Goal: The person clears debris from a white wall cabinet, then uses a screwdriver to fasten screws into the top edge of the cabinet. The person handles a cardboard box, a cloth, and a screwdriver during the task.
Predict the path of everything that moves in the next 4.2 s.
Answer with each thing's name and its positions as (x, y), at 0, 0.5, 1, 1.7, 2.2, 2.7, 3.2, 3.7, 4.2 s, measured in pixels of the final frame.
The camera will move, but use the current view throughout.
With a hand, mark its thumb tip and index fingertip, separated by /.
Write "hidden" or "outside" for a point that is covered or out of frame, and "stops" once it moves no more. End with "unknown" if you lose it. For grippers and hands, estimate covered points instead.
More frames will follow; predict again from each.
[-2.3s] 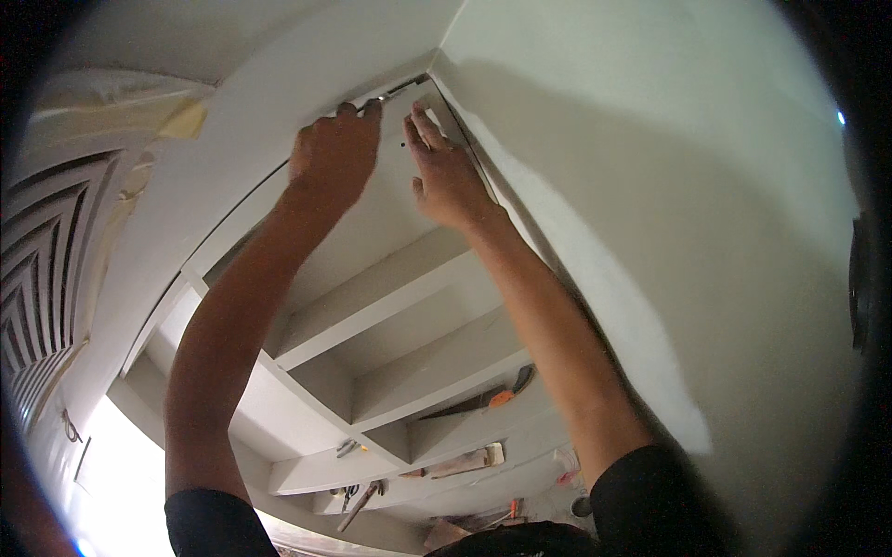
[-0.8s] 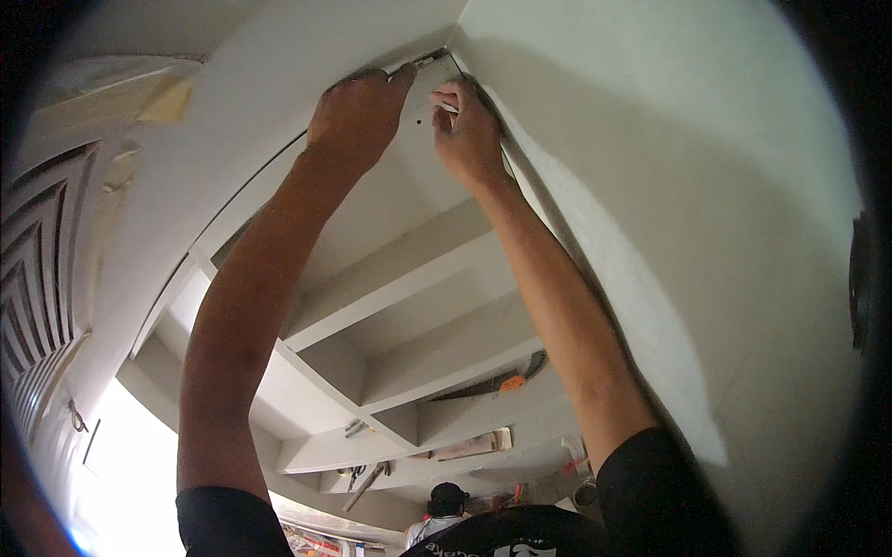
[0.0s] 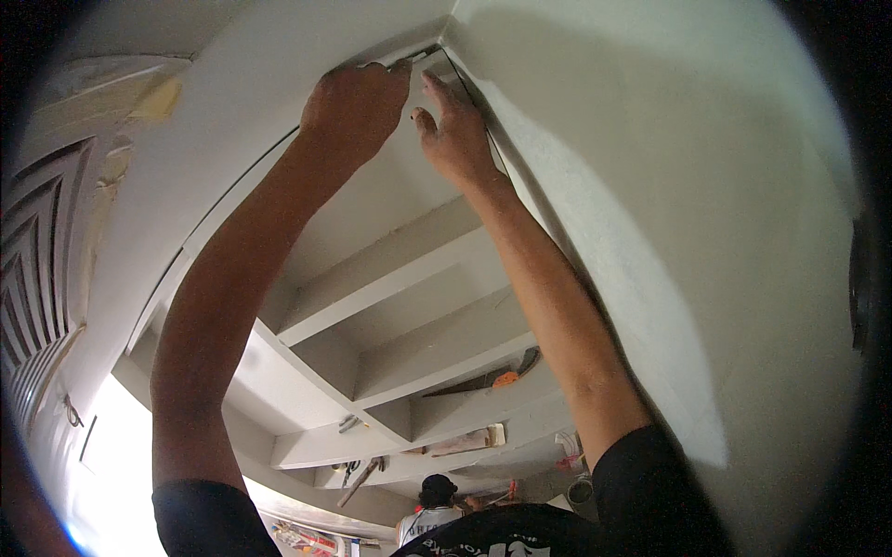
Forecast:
slim silver metal hand tool with a thin blade: (400, 63) (402, 62) (393, 66) (392, 67) (396, 65) (391, 63) (382, 74) stops
left hand: (378, 97)/(396, 66) (383, 93)/(386, 73) (373, 101)/(388, 71) (369, 102)/(385, 69) (371, 105)/(383, 73) (365, 104)/(374, 76) (361, 111)/(372, 81) stops
right hand: (417, 112)/(427, 75) (421, 123)/(427, 76) (421, 129)/(428, 78) (418, 130)/(424, 77) (418, 134)/(424, 79) (418, 134)/(423, 78) (416, 135)/(426, 81) (410, 77)/(408, 96) (413, 77)/(410, 88)

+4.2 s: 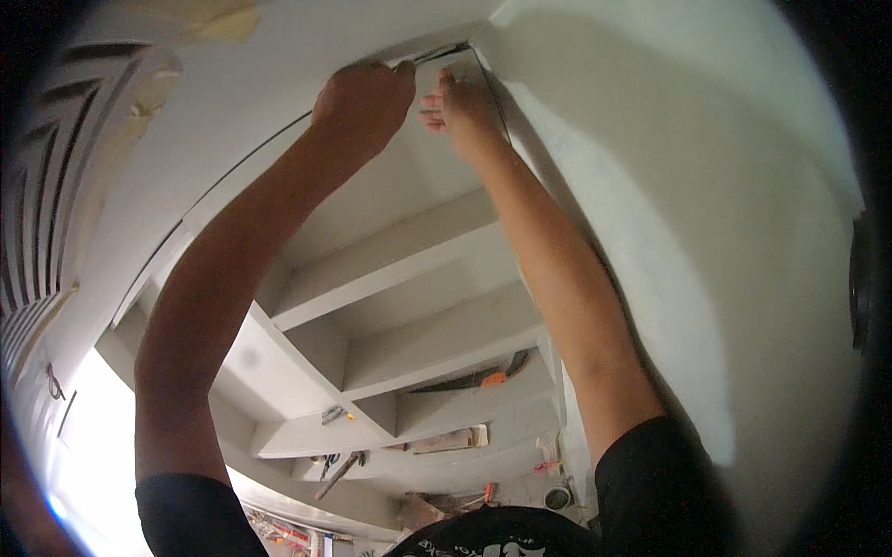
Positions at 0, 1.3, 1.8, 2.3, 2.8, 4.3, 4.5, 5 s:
slim silver metal hand tool with a thin blade: (410, 64) (407, 62) (397, 66) (388, 75) (396, 66) (378, 79) (375, 77) (359, 85)
left hand: (383, 93)/(398, 66) (374, 97)/(395, 66) (370, 100)/(388, 71) (357, 110)/(383, 74) (369, 100)/(389, 70) (352, 110)/(367, 80) (351, 111)/(367, 78) (331, 123)/(353, 85)
right hand: (437, 70)/(431, 81) (435, 74)/(431, 82) (433, 79)/(427, 88) (433, 62)/(440, 53) (425, 76)/(444, 52) (426, 86)/(439, 57) (430, 86)/(439, 59) (426, 88)/(429, 63)

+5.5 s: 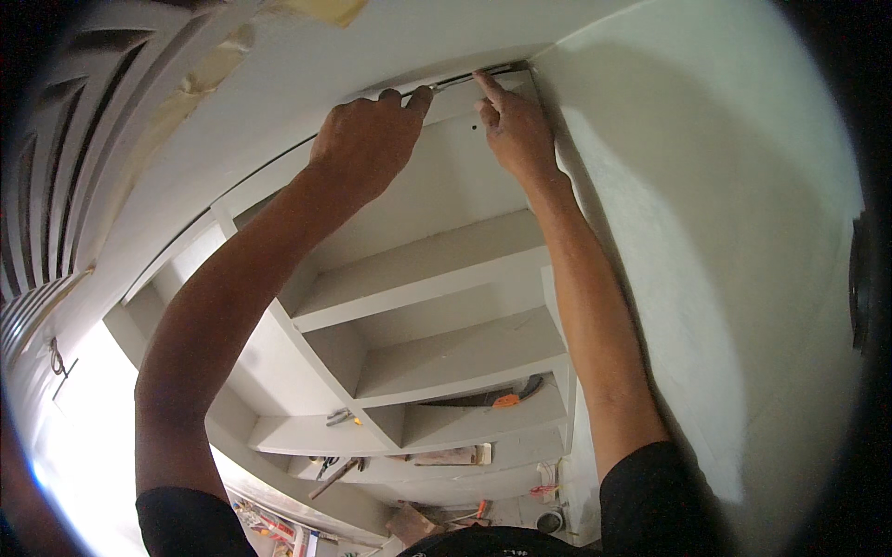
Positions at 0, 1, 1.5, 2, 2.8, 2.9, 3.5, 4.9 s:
slim silver metal hand tool with a thin blade: (425, 89) (422, 93) (403, 112) (391, 118) (418, 99) (420, 99) (470, 82) (464, 82)
left hand: (391, 127)/(420, 91) (380, 139)/(414, 93) (362, 155)/(394, 113) (362, 146)/(380, 117) (381, 133)/(404, 104) (382, 132)/(406, 102) (446, 119)/(455, 93) (439, 113)/(437, 105)
right hand: (479, 108)/(479, 75) (486, 72)/(493, 70) (470, 113)/(469, 80) (473, 115)/(470, 82) (496, 109)/(500, 76) (496, 109)/(500, 76) (480, 84)/(455, 111) (466, 85)/(436, 90)

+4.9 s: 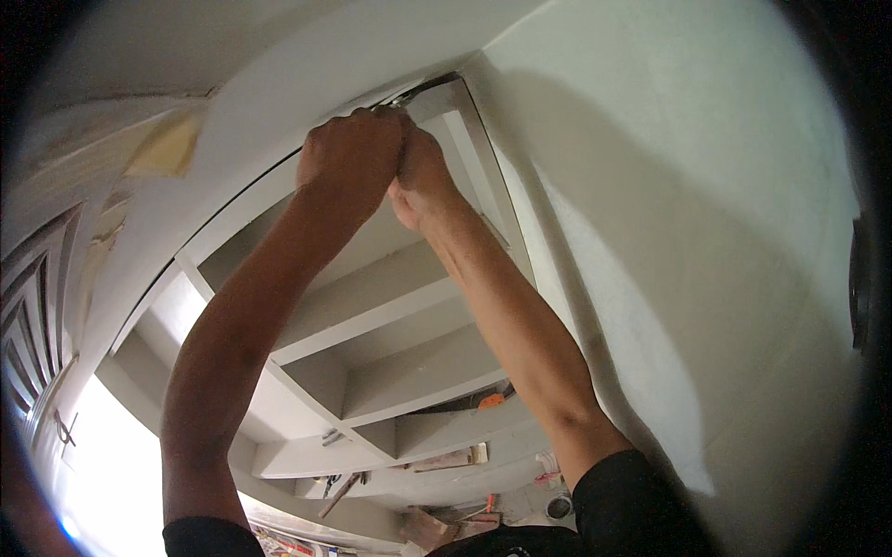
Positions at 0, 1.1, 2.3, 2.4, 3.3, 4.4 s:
slim silver metal hand tool with a thin blade: (394, 104) (360, 118) (269, 265) (277, 250) (210, 325) (210, 384)
left hand: (373, 141)/(370, 133) (345, 164)/(346, 142) (264, 292)/(263, 269) (271, 279)/(270, 256) (214, 340)/(210, 331) (213, 398)/(210, 390)
right hand: (396, 108)/(368, 117) (366, 123)/(334, 135) (393, 124)/(407, 94) (390, 128)/(399, 101) (289, 238)/(264, 209) (269, 233)/(236, 215)

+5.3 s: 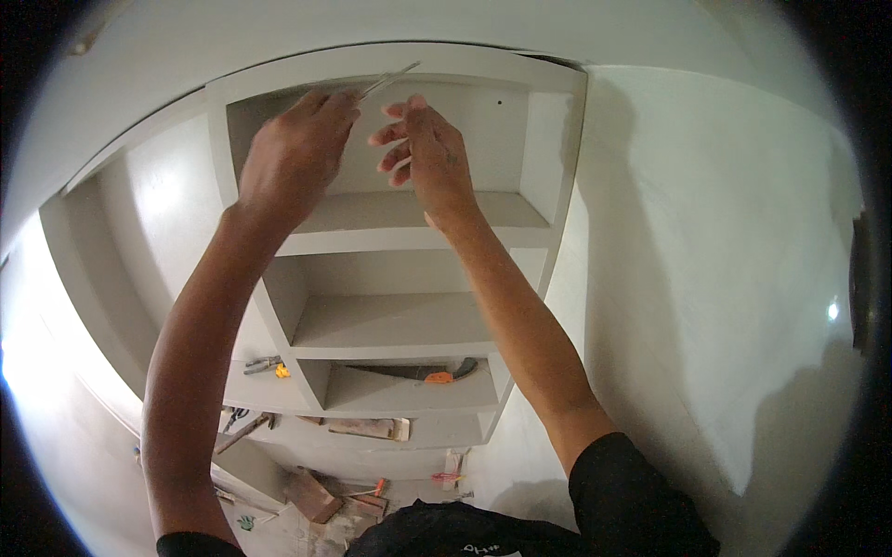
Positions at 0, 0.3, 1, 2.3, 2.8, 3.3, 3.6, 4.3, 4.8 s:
slim silver metal hand tool with a thin blade: (371, 89) (477, 64) (509, 53) (506, 49) (505, 51) (498, 49) (491, 48) (478, 47) (477, 46)
left hand: (347, 123)/(353, 96) (440, 81)/(453, 59) (462, 79)/(474, 60) (473, 73)/(462, 68) (466, 74)/(474, 58) (471, 67)/(462, 59) (457, 70)/(460, 57) (439, 70)/(433, 63) (440, 73)/(439, 61)
right hand: (410, 103)/(387, 119) (486, 62)/(441, 79) (510, 56)/(473, 59) (512, 57)/(476, 51) (512, 59)/(472, 48) (504, 56)/(464, 45) (496, 57)/(452, 48) (487, 56)/(448, 43) (483, 55)/(449, 41)

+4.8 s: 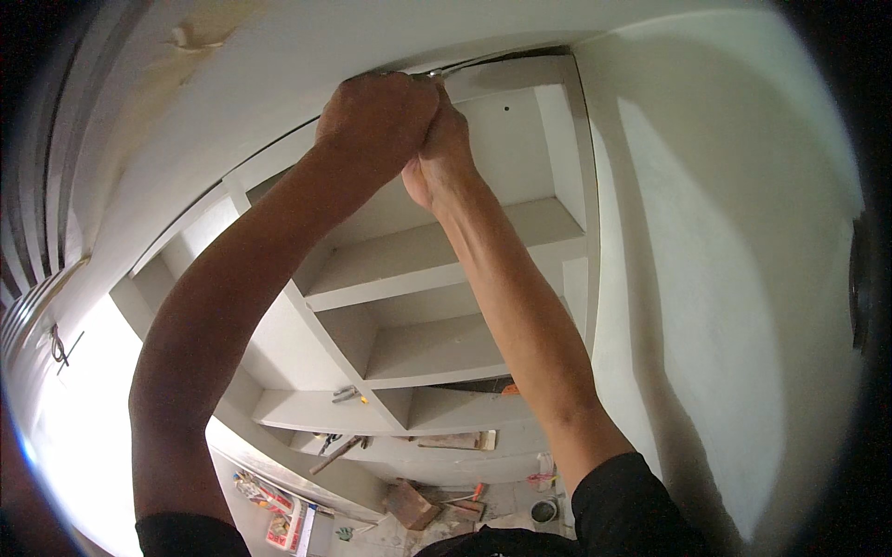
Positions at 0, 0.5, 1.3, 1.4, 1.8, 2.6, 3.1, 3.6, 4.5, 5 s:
slim silver metal hand tool with a thin blade: (428, 75) (421, 75) (396, 84) (399, 88) (391, 89) (370, 97) (362, 100) (353, 106) (334, 113) (315, 120)
left hand: (404, 116)/(400, 104) (397, 111)/(390, 97) (374, 122)/(376, 103) (369, 127)/(372, 107) (363, 127)/(361, 113) (342, 145)/(344, 120) (341, 136)/(334, 129) (329, 158)/(330, 127) (307, 166)/(309, 136) (301, 156)/(298, 143)
right hand: (435, 82)/(398, 82) (426, 79)/(387, 85) (406, 89)/(365, 95) (403, 91)/(360, 99) (399, 92)/(358, 98) (375, 102)/(336, 110) (366, 105)/(328, 111) (354, 111)/(317, 127) (336, 119)/(299, 130) (326, 121)/(286, 137)

